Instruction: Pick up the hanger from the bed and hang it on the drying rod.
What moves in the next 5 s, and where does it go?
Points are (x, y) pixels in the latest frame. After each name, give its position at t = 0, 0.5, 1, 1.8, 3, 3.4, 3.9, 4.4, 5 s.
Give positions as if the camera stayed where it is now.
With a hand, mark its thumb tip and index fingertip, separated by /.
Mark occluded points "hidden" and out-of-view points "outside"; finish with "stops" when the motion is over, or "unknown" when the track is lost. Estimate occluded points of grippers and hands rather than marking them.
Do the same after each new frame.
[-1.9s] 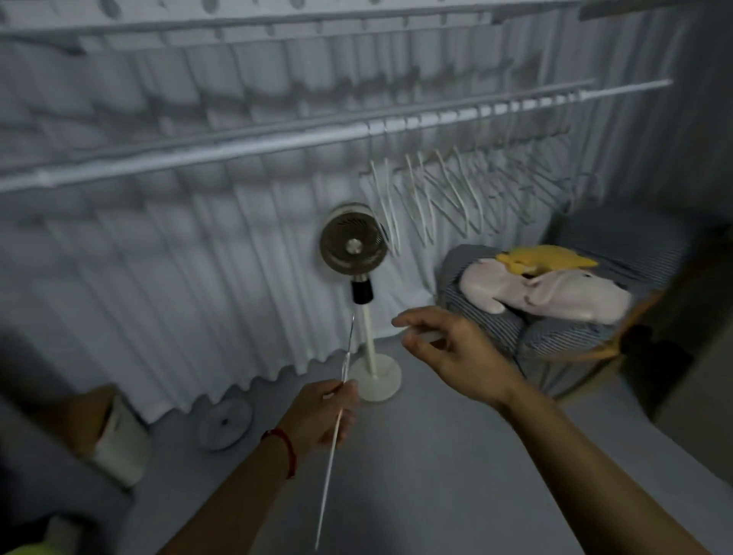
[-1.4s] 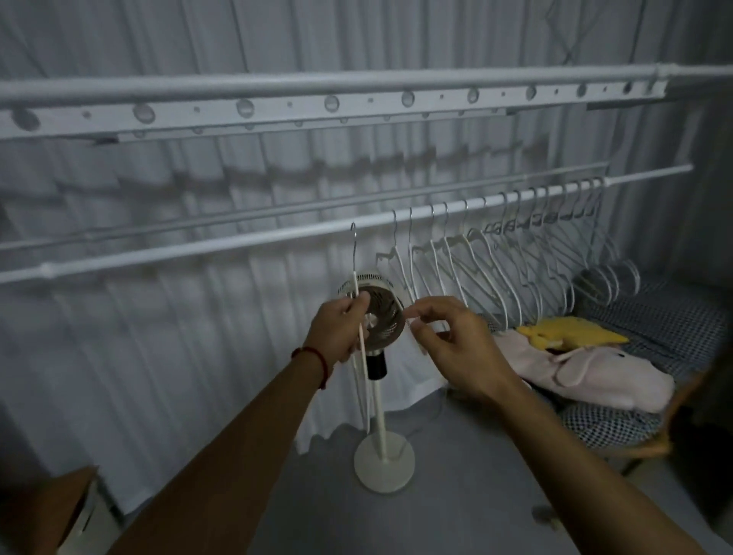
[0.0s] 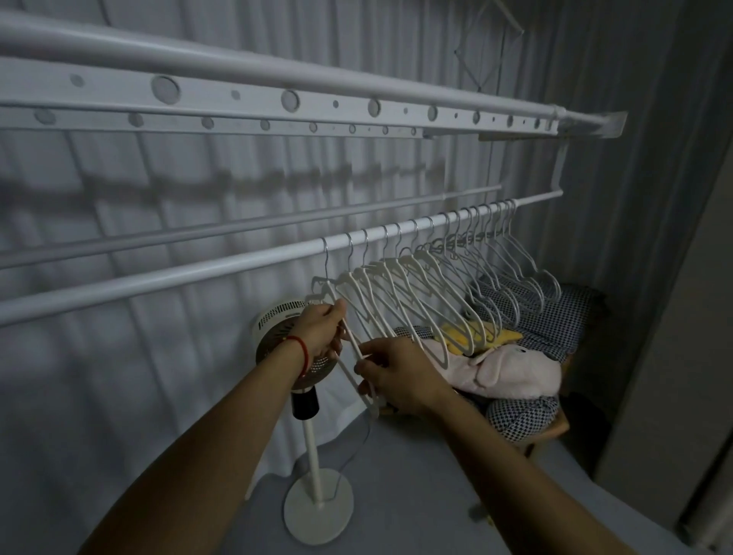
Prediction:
white plastic hanger: (349, 340) (342, 346) (329, 342) stops
left hand: (343, 299)/(347, 326) (342, 305)/(344, 326) (461, 402)/(445, 376) unknown
right hand: (364, 359)/(359, 355) (404, 366)/(397, 353) (643, 554)/(615, 538) unknown

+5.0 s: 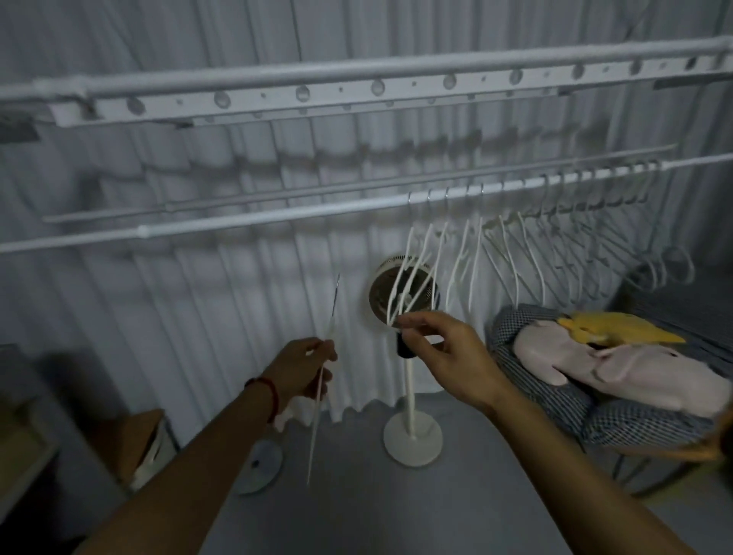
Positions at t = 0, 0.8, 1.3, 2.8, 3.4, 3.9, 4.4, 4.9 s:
white plastic hanger: (320, 389) (370, 275) (375, 277) hidden hidden hidden hidden hidden
left hand: (332, 341)/(335, 362) (382, 239)/(385, 257) (384, 243)/(387, 261) unknown
right hand: (407, 329)/(398, 319) (401, 265)/(395, 259) (402, 283)/(399, 275) unknown

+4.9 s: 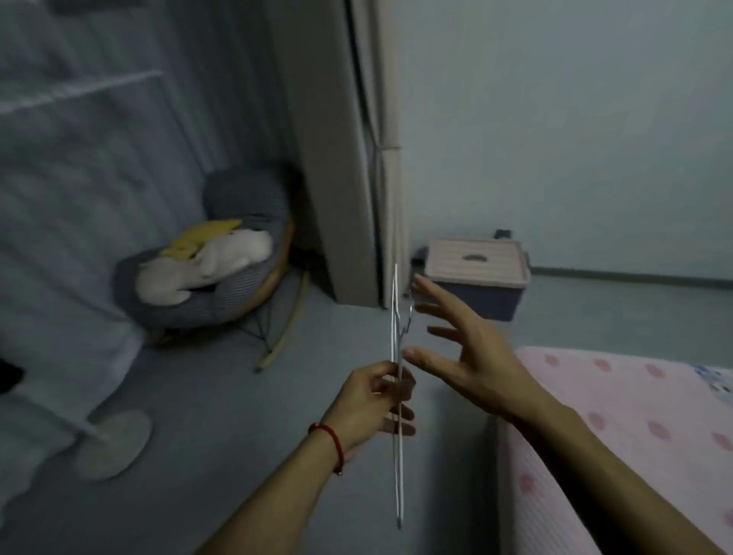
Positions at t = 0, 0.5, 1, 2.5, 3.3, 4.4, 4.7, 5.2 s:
white plastic hanger: (396, 395) outside outside outside outside stops
left hand: (410, 388)/(413, 387) (2, 510)/(18, 511) outside outside outside outside/(586, 546) outside outside
right hand: (406, 349)/(417, 278) outside outside outside outside outside outside outside

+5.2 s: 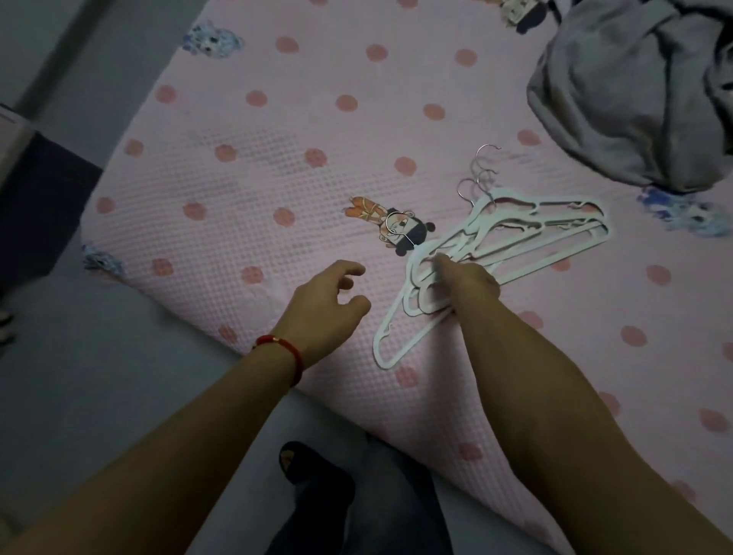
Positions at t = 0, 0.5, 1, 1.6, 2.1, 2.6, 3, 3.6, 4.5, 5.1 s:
white plastic hanger: (504, 243) (460, 248) outside hidden hidden hidden hidden hidden hidden hidden
left hand: (362, 294)/(365, 266) (393, 254)/(395, 238) outside unknown
right hand: (438, 256)/(467, 287) (416, 288)/(432, 275) outside unknown

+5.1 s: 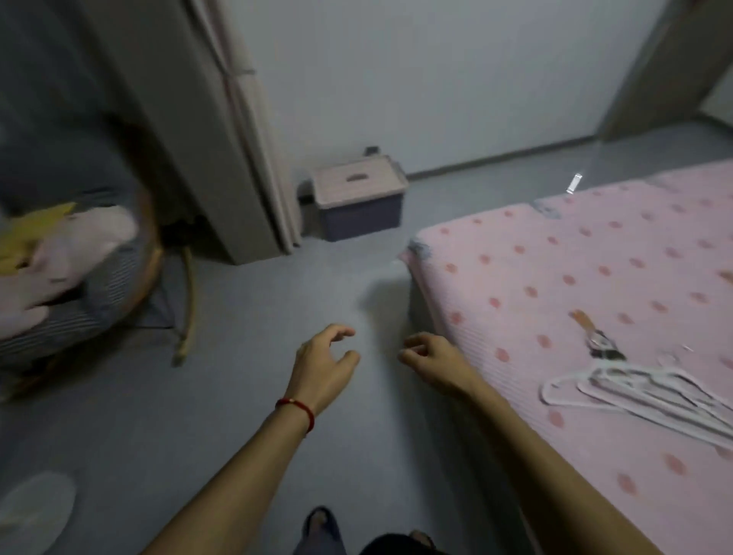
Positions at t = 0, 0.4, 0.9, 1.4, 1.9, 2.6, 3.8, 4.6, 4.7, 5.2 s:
white plastic hanger: (664, 397) (664, 397) (664, 397) (693, 396) (618, 281) (387, 241) outside outside hidden hidden
left hand: (353, 353)/(357, 333) (513, 326)/(519, 313) (606, 314)/(616, 308) (602, 311)/(605, 308) (623, 250)/(594, 253) (389, 223)/(387, 213) outside unknown
right hand: (401, 354)/(404, 347) (540, 355)/(542, 363) (627, 370)/(621, 375) (638, 369)/(635, 370) (611, 307)/(605, 308) (388, 186)/(387, 146) outside unknown

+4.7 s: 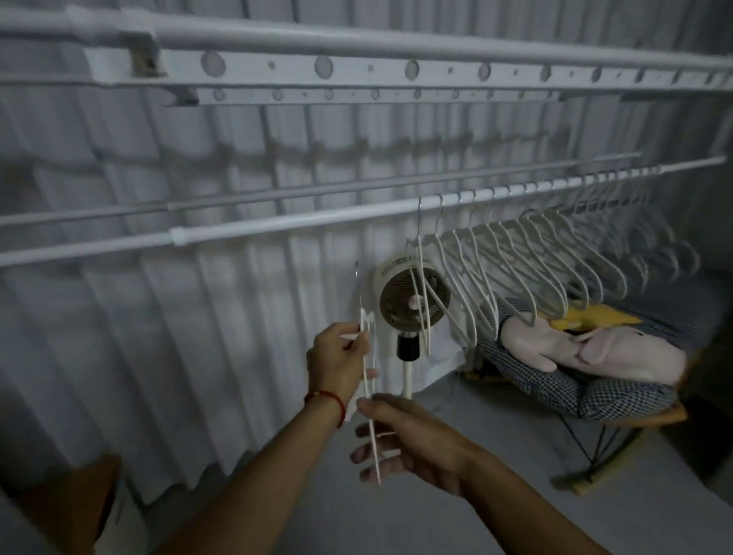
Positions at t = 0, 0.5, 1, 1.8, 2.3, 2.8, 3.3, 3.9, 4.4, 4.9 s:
white plastic hanger: (369, 389) (402, 274) (415, 283) (407, 291) hidden hidden hidden hidden hidden hidden
left hand: (366, 337)/(365, 333) (346, 236)/(349, 215) (397, 262)/(398, 265) (420, 289)/(403, 302) (702, 534)/(702, 509) unknown
right hand: (356, 403)/(356, 413) (405, 266)/(391, 288) (400, 284)/(393, 303) (447, 430)/(439, 447) outside unknown

